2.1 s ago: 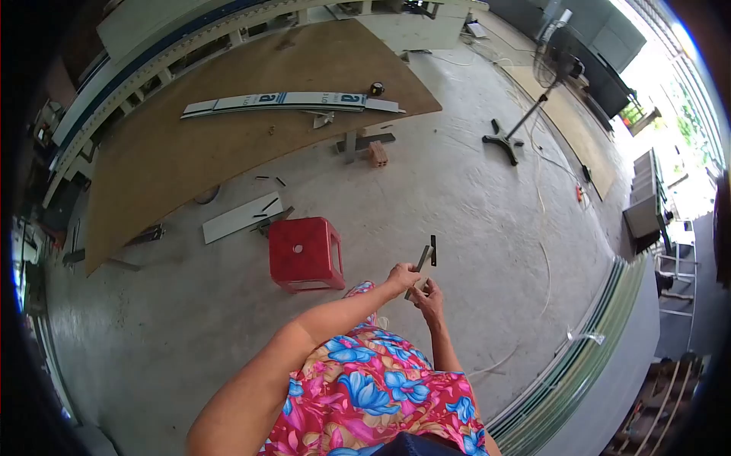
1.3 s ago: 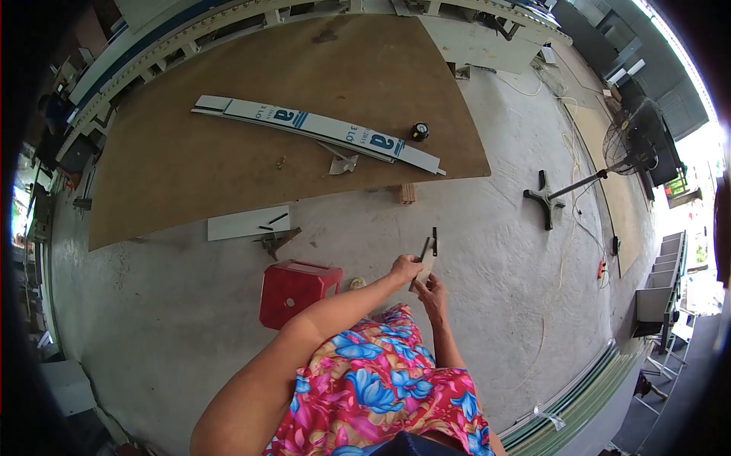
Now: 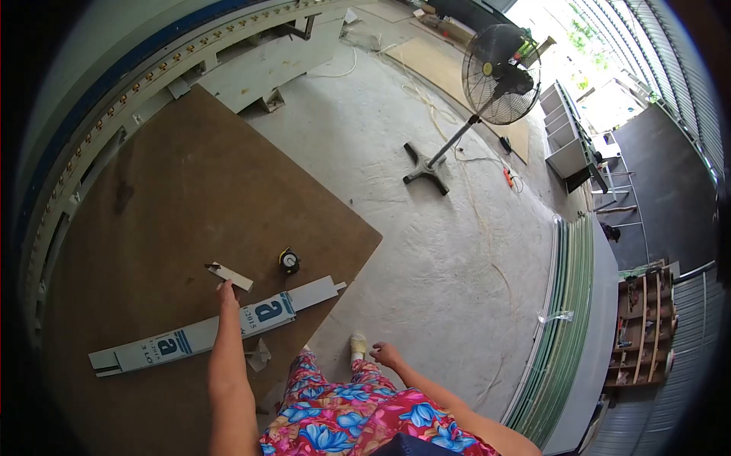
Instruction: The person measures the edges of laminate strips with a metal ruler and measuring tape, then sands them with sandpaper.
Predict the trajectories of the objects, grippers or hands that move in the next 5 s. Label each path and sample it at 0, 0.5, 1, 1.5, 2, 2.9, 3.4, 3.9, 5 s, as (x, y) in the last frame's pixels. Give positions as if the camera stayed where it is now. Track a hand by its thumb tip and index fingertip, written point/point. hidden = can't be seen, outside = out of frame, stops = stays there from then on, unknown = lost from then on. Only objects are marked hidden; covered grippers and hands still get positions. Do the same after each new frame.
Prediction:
white laminate strip with blue printed film: (206, 334) (206, 334) (206, 334) (206, 334) (206, 334) (206, 334) (206, 334) (206, 334) (203, 350)
red plastic stool: (298, 425) (298, 425) (298, 425) (298, 425) (328, 429) (308, 380) hidden hidden (299, 395)
left hand: (230, 278)/(229, 276) (236, 277)/(229, 274) (330, 412)/(316, 410) (303, 423)/(297, 423) (291, 405)/(275, 397) (281, 377)/(278, 372) (281, 414)/(281, 408) (191, 380)/(179, 374) (194, 384)/(170, 372)
right hand: (370, 353)/(374, 346) (369, 363)/(372, 356) (383, 394)/(394, 390) (351, 409)/(353, 408) (313, 433)/(309, 428) (301, 406)/(296, 396) (303, 402)/(300, 395) (279, 405)/(277, 399) (269, 382)/(264, 376)

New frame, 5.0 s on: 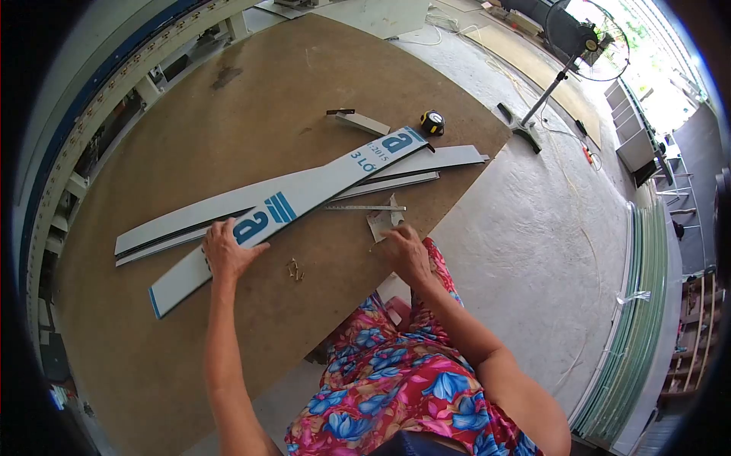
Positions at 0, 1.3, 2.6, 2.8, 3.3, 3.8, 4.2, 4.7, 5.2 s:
white laminate strip with blue printed film: (295, 199) (402, 244) (398, 245) (396, 249) (398, 242) (402, 240) (397, 247) (402, 244) (407, 236)
piece of brown sandpaper with pale backing: (385, 221) (531, 227) (407, 242) (410, 246) (438, 226) (448, 213) (438, 219) (440, 215) (468, 190)
left hand: (263, 247)/(232, 220) (382, 307)/(342, 282) (401, 271)/(374, 288) (404, 287)/(378, 291) (397, 286)/(373, 284) (395, 286)/(371, 283) (394, 286)/(370, 282) (385, 285)/(372, 280) (386, 281)/(371, 277)
right hand: (388, 247)/(384, 236) (553, 235)/(549, 227) (415, 263)/(418, 246) (423, 263)/(420, 242) (457, 234)/(447, 224) (459, 221)/(470, 198) (438, 238)/(448, 213) (445, 238)/(448, 213) (471, 211)/(473, 188)

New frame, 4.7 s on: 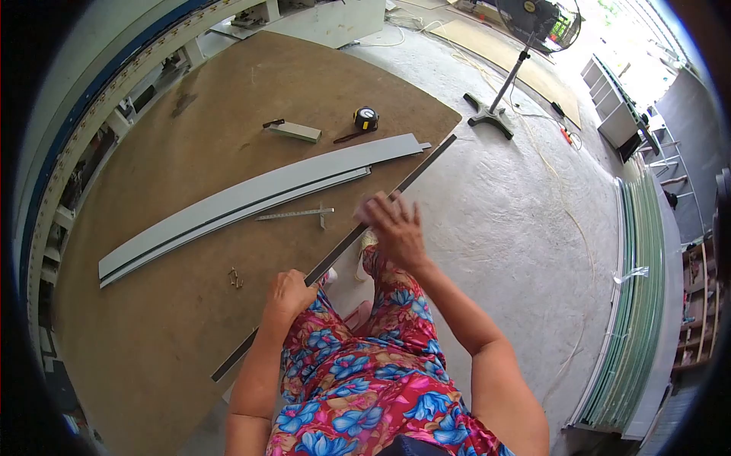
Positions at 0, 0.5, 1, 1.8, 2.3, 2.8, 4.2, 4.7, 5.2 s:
scraper tool with flat beige handle and black blade: (295, 131) (295, 131) (295, 131) (295, 131) (288, 127) (364, 115) (423, 202) (403, 220) (414, 223)
white laminate strip with blue printed film: (343, 245) (345, 236) (334, 249) (327, 257) (322, 258) (338, 249) (341, 245) (342, 246) (362, 246)
piece of brown sandpaper with pale backing: (370, 210) (399, 180) (377, 199) (255, 180) (260, 164) stops
left hand: (314, 286)/(304, 283) (316, 283)/(303, 279) (315, 284)/(303, 281) (309, 285)/(307, 285) (307, 282)/(306, 280) (317, 286)/(309, 275) (318, 283)/(312, 277) (303, 300)/(302, 279) (318, 318)/(318, 285)
right hand: (376, 233)/(373, 206) (403, 202)/(401, 176) (386, 216)/(378, 193) (252, 176)/(255, 181) (293, 134)/(301, 124) (370, 114)/(364, 121) (422, 217)/(421, 205) (384, 237)/(393, 224) (381, 234)/(400, 224)

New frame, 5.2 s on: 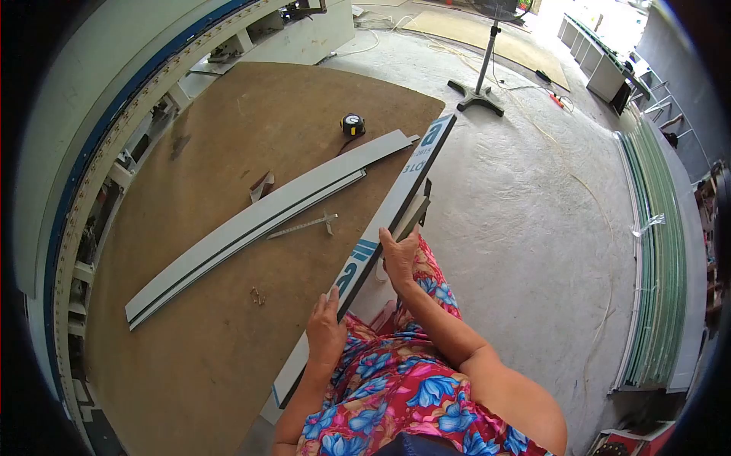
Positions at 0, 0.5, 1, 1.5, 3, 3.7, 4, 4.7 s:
scraper tool with flat beige handle and black blade: (412, 213) (405, 191) (407, 188) (415, 169) (329, 189) (350, 191) (341, 189) (337, 188)
white laminate strip with blue printed film: (368, 244) (360, 232) (358, 233) (353, 220) (323, 221) (340, 216) (332, 212) (325, 214)
piece of brown sandpaper with pale backing: (263, 187) (263, 187) (263, 187) (263, 187) (263, 187) (145, 219) stops
left hand: (338, 320)/(332, 289) (339, 319)/(326, 288) (308, 384)/(280, 368) (280, 362)/(259, 348) (178, 283)/(180, 302) (153, 226)/(144, 221) (147, 229)/(143, 230) (146, 221)/(145, 220)
right hand: (384, 229)/(400, 216) (376, 207)/(394, 193) (380, 203)/(398, 188) (385, 177)/(403, 167) (329, 213)/(330, 199) (345, 211)/(351, 207) (337, 210)/(344, 201) (328, 203)/(339, 198)

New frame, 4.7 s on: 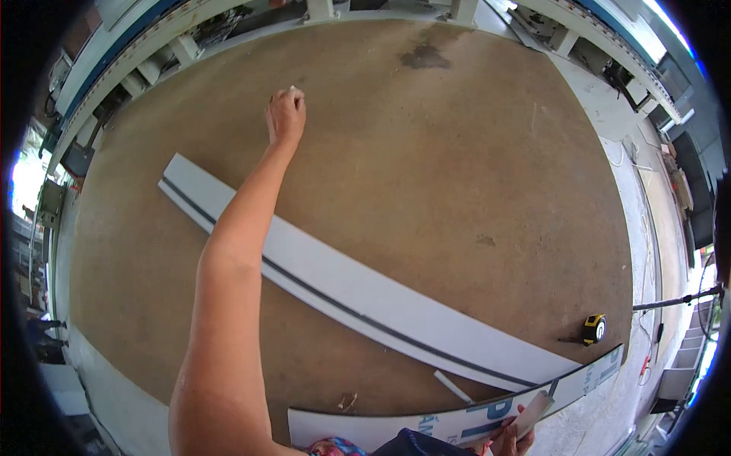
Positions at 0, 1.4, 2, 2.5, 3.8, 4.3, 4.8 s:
scraper tool with flat beige handle and black blade: (532, 414) (534, 409) (533, 410) (538, 397) (514, 414) (439, 374) (292, 273)
white laminate strip with blue printed film: (497, 413) (490, 405) (489, 406) (486, 388) (480, 414) stops
piece of brown sandpaper with pale backing: (290, 93) (288, 303) (269, 294) stops
left hand: (298, 101)/(298, 97) (271, 290)/(268, 288) (295, 310)/(287, 297) (286, 320)/(286, 297) (296, 319)/(290, 295) (297, 312)/(290, 298) (291, 315)/(289, 302)
right hand: (514, 428)/(520, 411) (514, 419)/(525, 403) (514, 421)/(526, 406) (519, 407)/(527, 389) (492, 428)/(506, 416) (426, 397)/(447, 372) (311, 296)/(311, 271)

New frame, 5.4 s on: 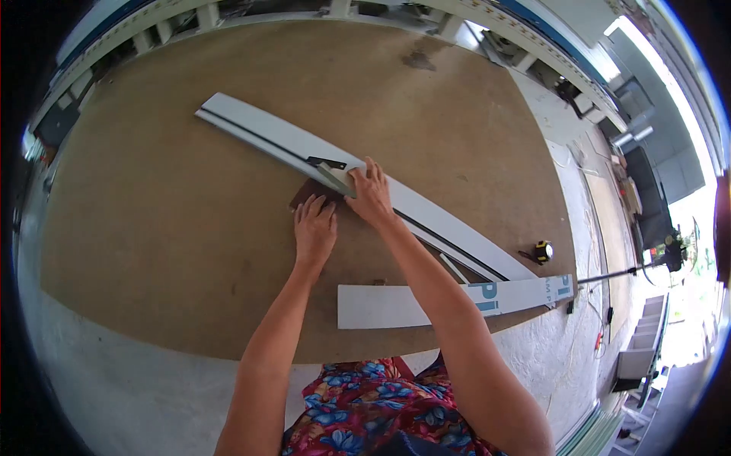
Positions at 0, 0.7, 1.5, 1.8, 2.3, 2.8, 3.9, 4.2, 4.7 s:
scraper tool with flat beige handle and black blade: (333, 178) (330, 177) (455, 257) (530, 329) (537, 348) (540, 329) (511, 353) (497, 369) (541, 331)
white laminate strip with blue printed film: (476, 300) (476, 300) (476, 300) (481, 299) (496, 312) (511, 328) (509, 328) (508, 327) (515, 329)
left hand: (332, 215)/(331, 203) (333, 214)/(331, 203) (336, 219)/(336, 209) (373, 321)/(374, 274) (383, 366)/(391, 319) (389, 397)/(400, 353) (389, 399)/(403, 354) (389, 398)/(404, 354) (395, 401)/(402, 353)
right hand: (349, 195)/(353, 168) (346, 200)/(354, 173) (445, 287)/(462, 268) (521, 345)/(525, 333) (528, 358)/(535, 350) (542, 334)/(542, 324) (503, 369)/(509, 354) (489, 388)/(494, 370) (535, 344)/(538, 332)

